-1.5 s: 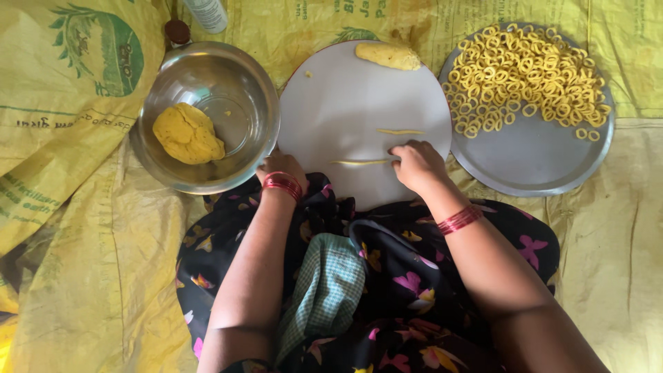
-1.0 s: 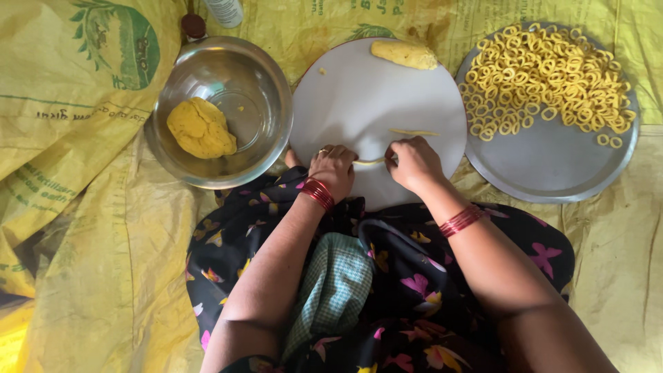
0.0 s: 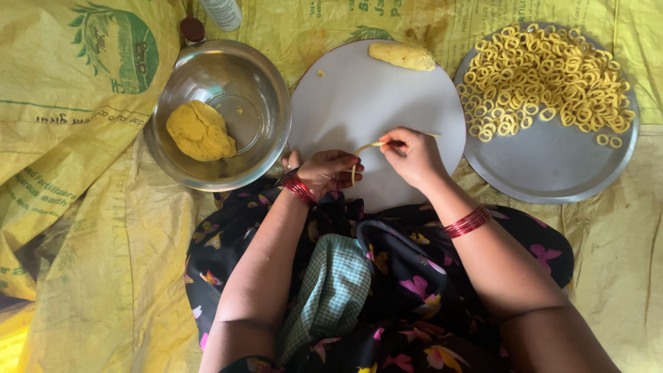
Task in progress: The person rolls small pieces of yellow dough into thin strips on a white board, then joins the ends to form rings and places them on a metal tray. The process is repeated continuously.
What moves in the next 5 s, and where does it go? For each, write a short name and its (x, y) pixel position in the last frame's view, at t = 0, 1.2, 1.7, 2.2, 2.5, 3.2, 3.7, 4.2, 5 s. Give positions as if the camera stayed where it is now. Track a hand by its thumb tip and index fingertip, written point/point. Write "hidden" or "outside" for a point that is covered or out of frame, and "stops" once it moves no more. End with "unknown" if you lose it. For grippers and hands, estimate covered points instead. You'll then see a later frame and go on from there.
long yellow dough strip / ring: (359, 152) (357, 167) (364, 144) (363, 153) (370, 157) (363, 152) (359, 151) (360, 157) (364, 154)
left hand: (353, 159)/(357, 161) (352, 161)/(359, 165) (346, 173)/(364, 146) (362, 171)/(362, 152) (363, 170)/(365, 158) (359, 160)/(350, 150) (359, 161)/(361, 144) (360, 164)/(359, 154) (359, 158)/(362, 148)
right hand: (382, 147)/(383, 142) (364, 164)/(362, 150) (363, 162)/(372, 153) (367, 159)/(363, 147) (377, 152)/(365, 148) (372, 154)/(368, 146) (370, 155)/(367, 150) stops

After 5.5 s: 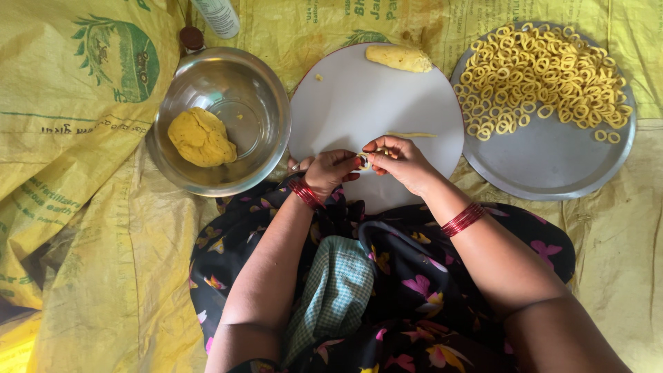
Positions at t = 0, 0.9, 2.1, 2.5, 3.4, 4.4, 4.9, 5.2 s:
long yellow dough strip / ring: (365, 161) (366, 163) (359, 155) (351, 158) (350, 156) (348, 146) stops
left hand: (358, 161)/(362, 162) (354, 154)/(361, 165) (354, 160)/(362, 155) (338, 144)/(357, 150) (345, 149)/(356, 150) (347, 162)/(354, 147) (349, 163)/(356, 147) (349, 159)/(360, 150)
right hand: (370, 158)/(366, 152) (369, 160)/(366, 157) (376, 147)/(370, 145) stops

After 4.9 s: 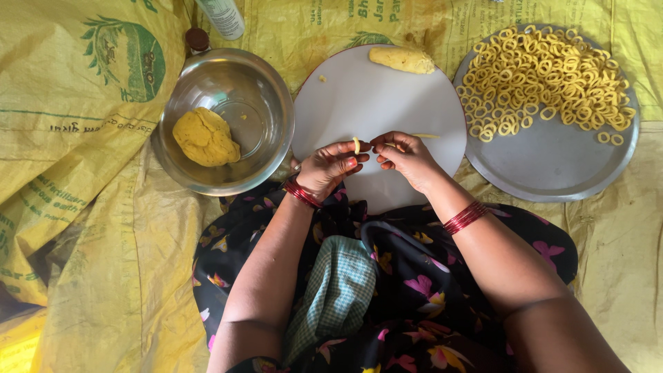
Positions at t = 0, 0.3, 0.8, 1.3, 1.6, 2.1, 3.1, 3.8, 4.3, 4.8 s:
long yellow dough strip / ring: (356, 145) (354, 147) (357, 161) (357, 162) (357, 163) (357, 161) (365, 165) (515, 128) (517, 127) hidden
small yellow dough piece / thin strip: hidden hidden hidden hidden hidden (392, 153) hidden (407, 147) stops
left hand: (352, 162)/(359, 147) (353, 158)/(363, 149) (348, 152)/(365, 159) (362, 173)/(357, 173) (348, 175)/(351, 170) (352, 171)/(356, 150) (364, 172)/(356, 161) (355, 171)/(349, 161) stops
right hand: (379, 147)/(375, 144) (380, 146)/(374, 144) (375, 153)/(366, 152) (383, 149)/(378, 149) (384, 147)/(378, 146) (389, 147)/(380, 138) (369, 166)/(368, 161) (507, 131)/(509, 129) (514, 128)/(511, 127) (425, 134)/(427, 124)

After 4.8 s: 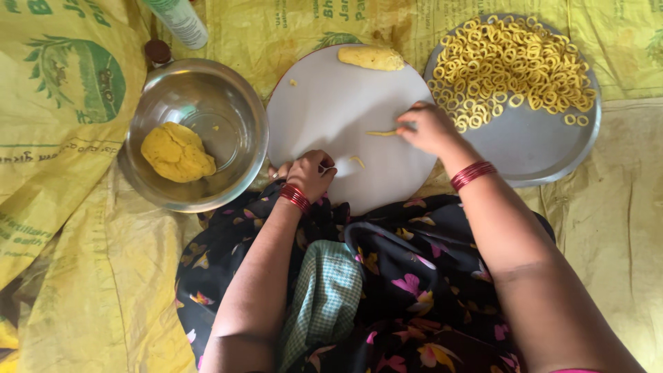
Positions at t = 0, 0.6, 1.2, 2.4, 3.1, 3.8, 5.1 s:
tapered yellow dough strip: (385, 133) (352, 163) (327, 145) (313, 147) (305, 152) (316, 147) (317, 146)
small yellow dough piece / thin strip: (357, 160) (357, 160) (357, 160) (357, 160) (372, 135) hidden hidden
left hand: (334, 172)/(328, 165) (346, 166)/(348, 152) (327, 146)/(326, 145) (323, 153)/(317, 143) (299, 140)/(313, 145) (301, 137)/(310, 139) (305, 150)/(297, 148)
right hand: (400, 130)/(401, 120) (356, 155)/(352, 162) (392, 128)/(394, 126) (393, 116)/(397, 107) (360, 150)/(387, 117) (349, 160)/(370, 123) (349, 178)/(370, 138)

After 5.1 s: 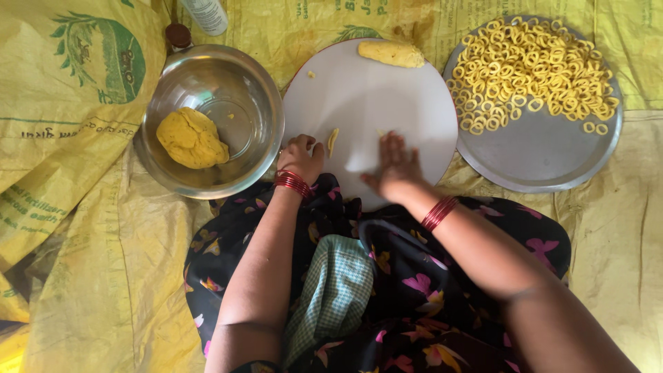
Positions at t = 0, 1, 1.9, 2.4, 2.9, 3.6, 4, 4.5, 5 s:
small yellow dough piece / thin strip: hidden (390, 129) (381, 151) (377, 160) (377, 160) (377, 160) (377, 160) (386, 154) hidden
right hand: (361, 175)/(385, 136) (375, 150)/(401, 118) (349, 173)/(373, 141) (342, 204)/(357, 169) (352, 173)/(370, 139) (349, 166)/(363, 129) (343, 201)/(347, 165) (343, 175)/(353, 140) (340, 173)/(345, 138)

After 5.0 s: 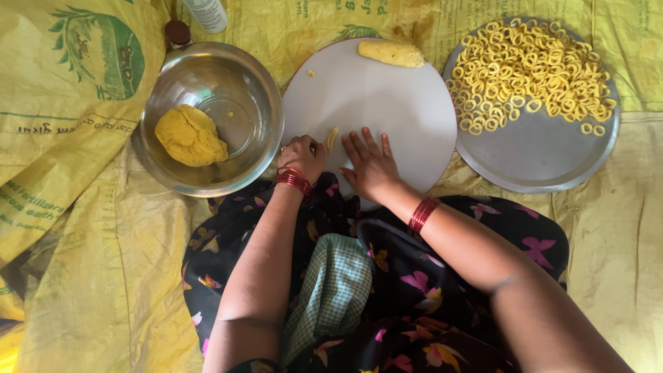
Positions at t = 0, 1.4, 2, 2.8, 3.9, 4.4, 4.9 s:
small yellow dough piece / thin strip: hidden hidden (380, 156) (378, 159) hidden (363, 152) (347, 167)
left hand: (320, 144)/(314, 148) (321, 146)/(314, 148) (320, 145)/(314, 148) (322, 146)/(315, 149) (321, 146)/(315, 149) (322, 142)/(317, 144) (335, 134)/(351, 156)
right hand: (341, 171)/(345, 136) (345, 179)/(349, 143) (342, 188)/(345, 155) (344, 207)/(347, 174) (343, 170)/(347, 134) (368, 159)/(362, 153) (357, 151)/(354, 142)

